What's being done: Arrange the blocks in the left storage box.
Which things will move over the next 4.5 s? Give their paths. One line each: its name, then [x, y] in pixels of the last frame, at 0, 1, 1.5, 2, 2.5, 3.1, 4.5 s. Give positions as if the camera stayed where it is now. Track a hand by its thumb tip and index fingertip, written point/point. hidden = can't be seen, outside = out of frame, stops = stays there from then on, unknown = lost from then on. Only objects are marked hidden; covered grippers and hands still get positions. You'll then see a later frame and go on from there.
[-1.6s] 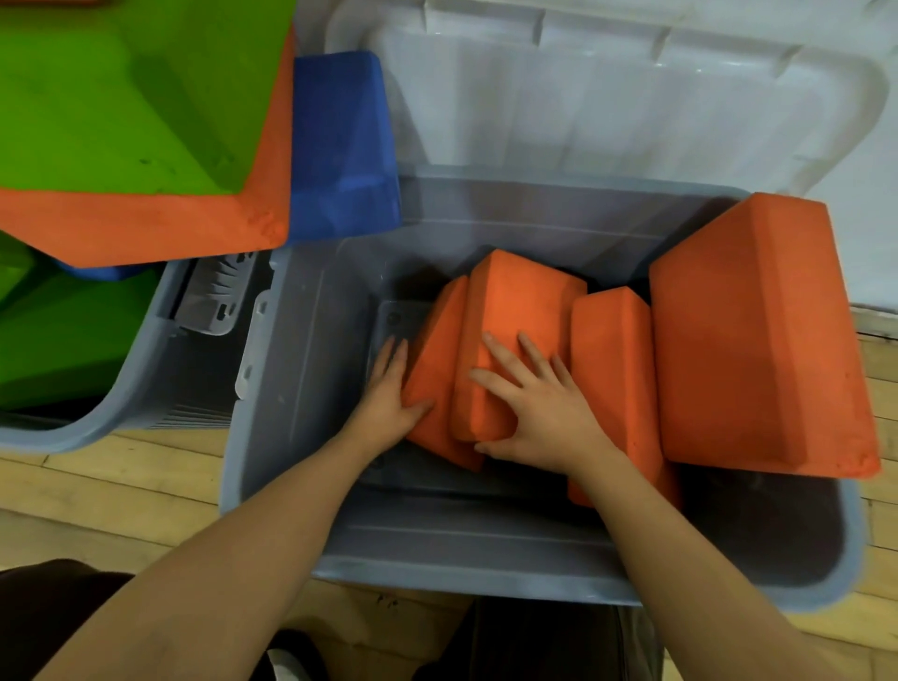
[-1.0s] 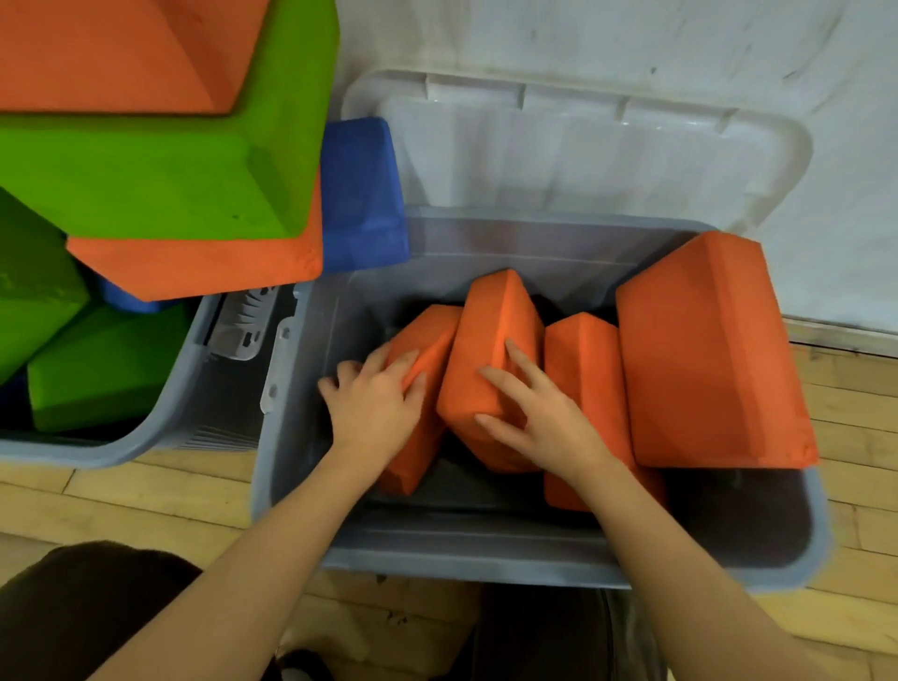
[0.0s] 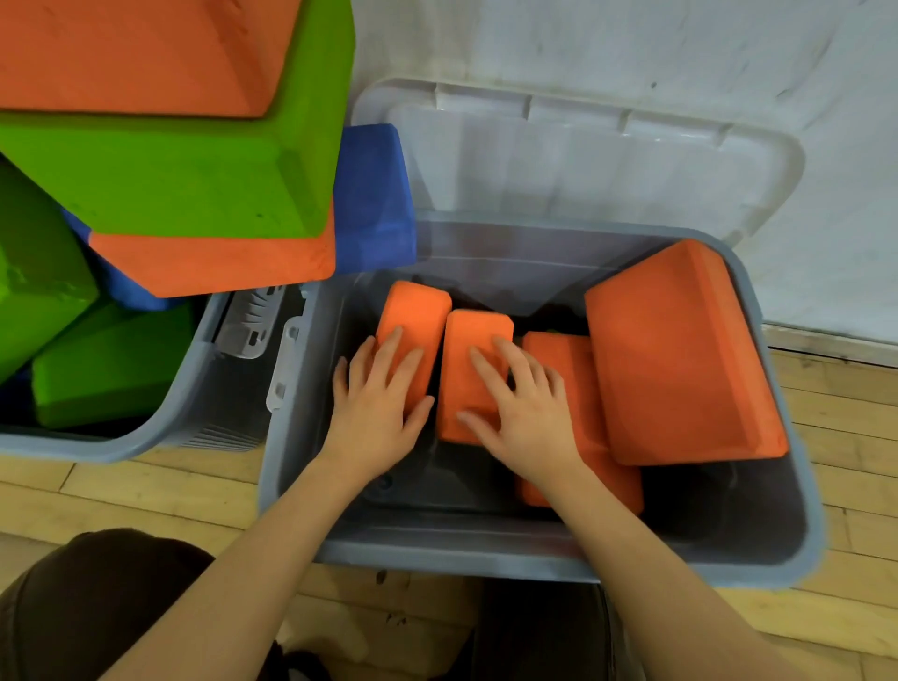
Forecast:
orange foam block: [408, 344] [386, 325] [380, 327] [381, 324] stops
orange foam block: [473, 376] [446, 324] [441, 326] [440, 323] [447, 317] stops
orange foam block: [682, 359] [682, 359] [682, 359] [682, 359] [682, 359] [680, 346] [311, 529]
left hand: [428, 399]/[415, 356] [390, 395]/[392, 331] [382, 406]/[387, 332] [385, 398]/[384, 328] [529, 394]/[519, 350] [620, 405]/[627, 348] [305, 438]/[321, 309]
right hand: [464, 409]/[478, 349] [450, 380]/[439, 319] [435, 383]/[436, 315] [435, 379]/[430, 317] [598, 379]/[623, 325] [638, 440]/[666, 370] [373, 450]/[377, 346]

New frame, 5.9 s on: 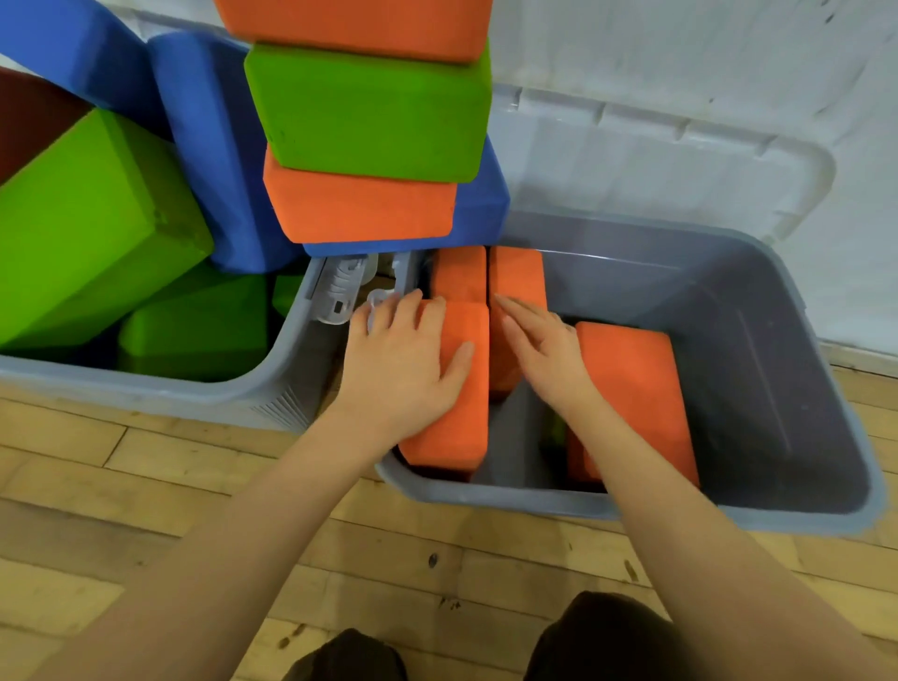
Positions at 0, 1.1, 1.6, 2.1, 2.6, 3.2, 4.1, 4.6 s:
orange foam block: [634, 400] [634, 400] [634, 400] [634, 400] [641, 406] [633, 406] [742, 371] [685, 335]
orange foam block: [449, 386] [448, 408] [450, 410] [454, 410] [435, 408] stops
left hand: [467, 344]/[431, 304] [481, 365]/[445, 317] [486, 364]/[452, 310] [496, 360]/[466, 313] [619, 331]/[601, 311] [628, 361]/[610, 306] [745, 362]/[704, 326] [709, 360]/[644, 291]
right hand: [504, 317]/[496, 290] [484, 305]/[479, 278] [484, 314]/[479, 285] [510, 320]/[503, 287] [646, 343]/[653, 316] [641, 353]/[656, 310] [769, 329]/[749, 284] [720, 289]/[689, 243]

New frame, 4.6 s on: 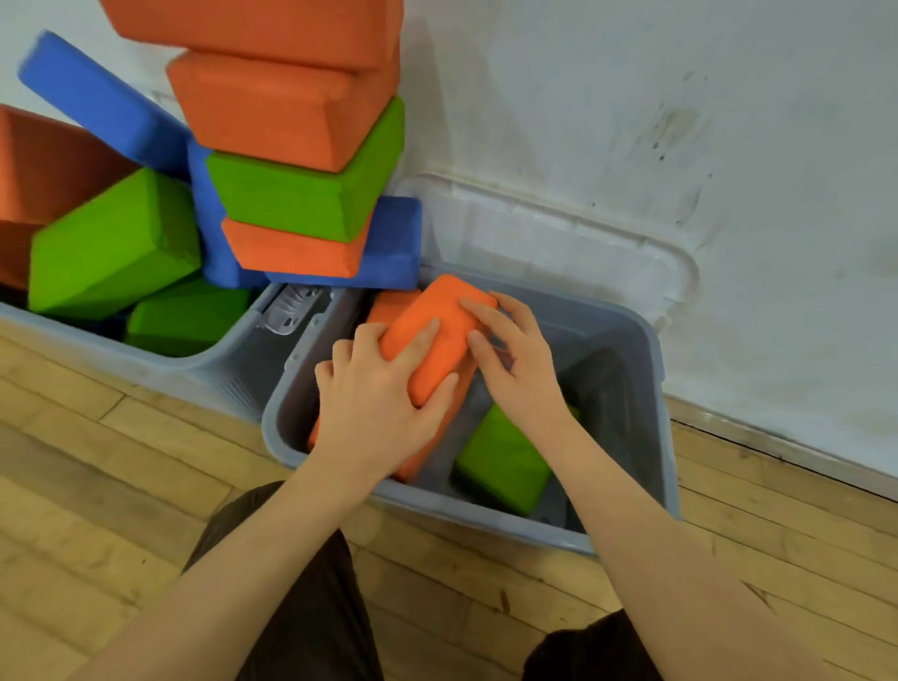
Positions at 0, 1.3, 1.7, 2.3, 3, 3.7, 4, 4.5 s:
orange foam block: [432, 358] [421, 427] [412, 417] stops
green foam block: [508, 458] [508, 458] [524, 430] [524, 421] [504, 362] [473, 340] [471, 337] [470, 356]
left hand: [449, 379]/[431, 329] [451, 395]/[440, 352] [449, 391]/[442, 347] [499, 388]/[501, 360] [439, 363]/[430, 332] [425, 376]/[420, 339] [417, 373]/[410, 333] [407, 362]/[410, 330]
right hand: [473, 333]/[465, 301] [455, 474]/[462, 431] [475, 446]/[467, 413] [523, 402]/[526, 370] [486, 369]/[502, 338] [443, 348]/[458, 329] [436, 356]/[453, 332] [424, 358]/[434, 334]

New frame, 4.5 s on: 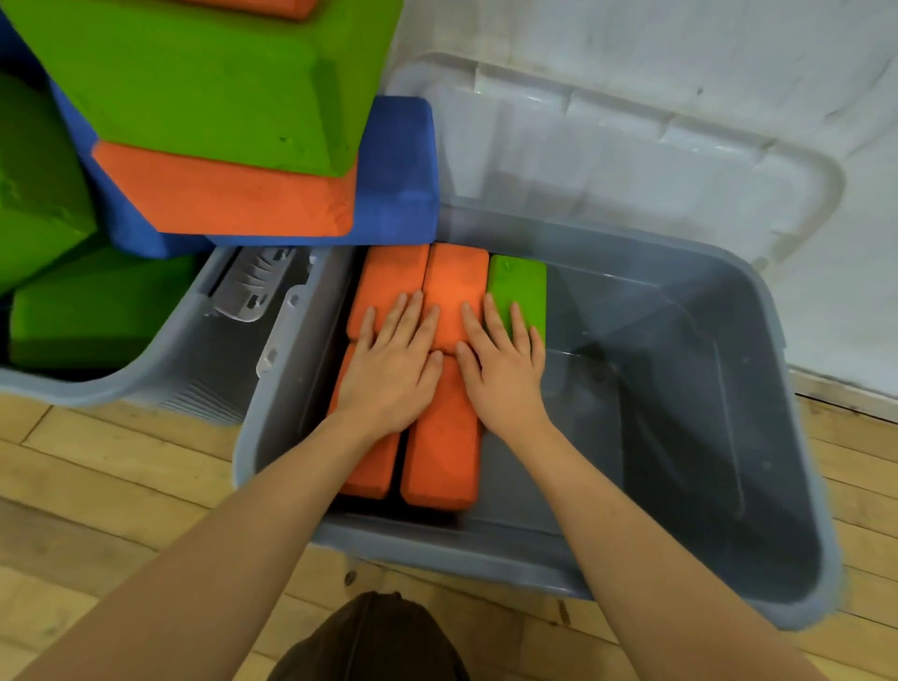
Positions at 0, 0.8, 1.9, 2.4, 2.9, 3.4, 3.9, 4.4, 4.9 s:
orange foam block: hidden hidden hidden hidden hidden hidden [879, 299] [803, 286] outside
orange foam block: hidden outside outside outside outside outside [573, 149] [579, 140] [753, 119]

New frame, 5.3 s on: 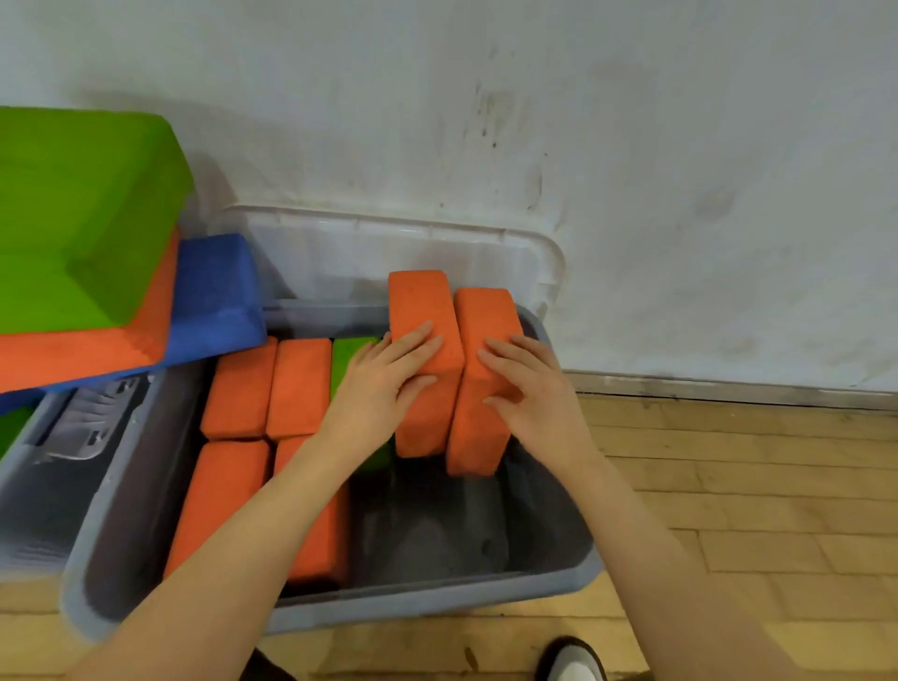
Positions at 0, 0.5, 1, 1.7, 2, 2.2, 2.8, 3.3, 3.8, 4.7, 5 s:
orange foam block: [484, 376] [461, 402] [461, 397] [459, 389] [440, 400] stops
orange foam block: [425, 359] [412, 406] [416, 406] [411, 395] [405, 425] stops
green foam block: [81, 218] [81, 218] [81, 218] [81, 218] [81, 218] [81, 218] [81, 218] [121, 200] [253, 178] [304, 289] [335, 268]
orange foam block: [91, 340] [91, 340] [91, 340] [91, 340] [91, 340] [91, 340] [91, 340] [91, 340] [29, 281] [114, 260] [187, 223]
left hand: [436, 376]/[438, 342] [412, 437]/[413, 398] [431, 465]/[421, 378] [412, 458]/[417, 389] [421, 432]/[415, 373] [370, 382]/[358, 341] [35, 295]/outside outside [54, 274]/[17, 160] [106, 306]/[76, 254] [131, 239]/[103, 167]
right hand: [488, 401]/[481, 350] [456, 432]/[457, 384] [456, 435]/[451, 371] [451, 442]/[447, 388] [444, 424]/[448, 379] [422, 376]/[424, 338] [80, 289]/[74, 204] [59, 263]/[45, 176] [159, 253]/[181, 148] [224, 327]/[215, 234] [258, 313]/[260, 202]

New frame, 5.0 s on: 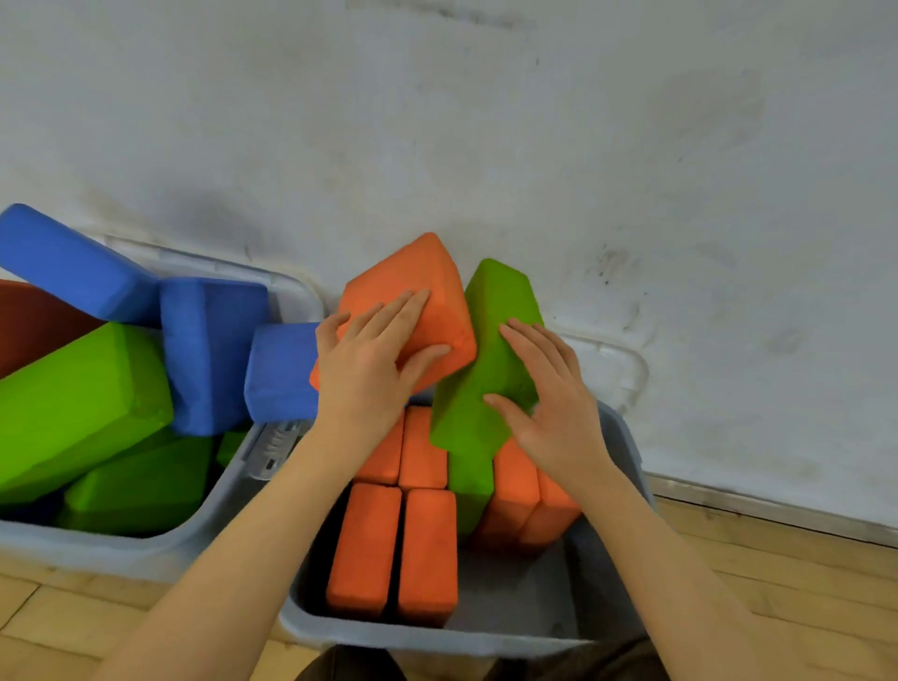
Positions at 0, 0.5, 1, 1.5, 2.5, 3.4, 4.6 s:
green foam block: [488, 358] [597, 423] [584, 411] [588, 388] [635, 519] [579, 545] [545, 561]
orange foam block: [400, 316] [525, 427] [533, 377] [523, 369] [551, 508] [511, 536] [485, 557]
left hand: [442, 342]/[418, 294] [558, 432]/[531, 359] [560, 376]/[543, 349] [544, 446]/[553, 361] [587, 528]/[574, 456] [529, 580]/[519, 517] [490, 502]/[479, 470]
right hand: [488, 393]/[505, 325] [604, 436]/[620, 365] [598, 389]/[604, 361] [567, 453]/[591, 363] [640, 527]/[626, 484] [563, 587]/[572, 513] [521, 510]/[528, 478]

